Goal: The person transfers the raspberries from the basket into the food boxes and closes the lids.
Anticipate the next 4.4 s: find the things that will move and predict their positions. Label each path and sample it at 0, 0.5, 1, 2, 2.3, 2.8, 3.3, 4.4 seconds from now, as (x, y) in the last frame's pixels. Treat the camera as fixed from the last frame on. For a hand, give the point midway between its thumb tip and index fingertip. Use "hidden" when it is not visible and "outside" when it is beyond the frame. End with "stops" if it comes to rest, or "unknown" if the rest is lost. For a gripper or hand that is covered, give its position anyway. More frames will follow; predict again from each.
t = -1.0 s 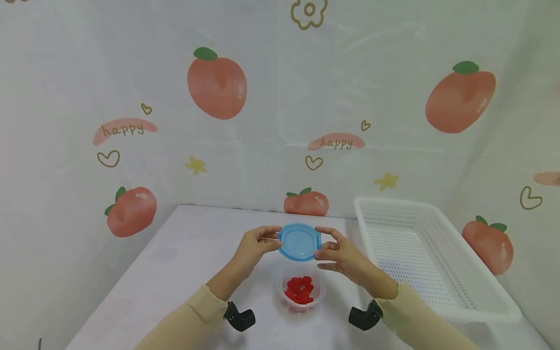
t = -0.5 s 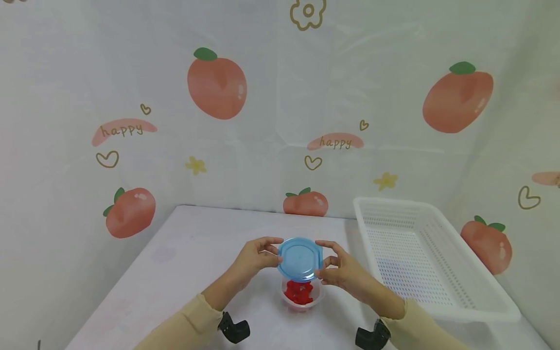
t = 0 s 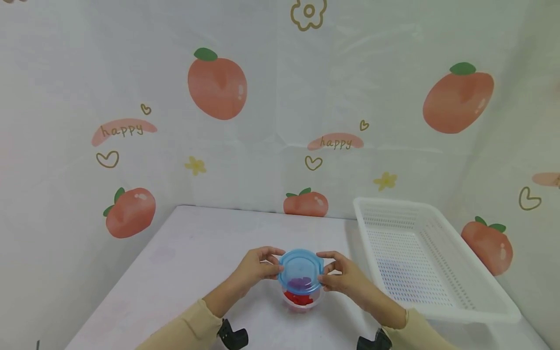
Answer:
round blue plastic lid: (301, 271) (300, 277) (301, 278) (302, 284) stops
left hand: (282, 263) (282, 269) (283, 270) (283, 276) stops
right hand: (316, 268) (316, 273) (316, 275) (316, 280) (316, 280) (315, 276) (311, 272) (314, 280)

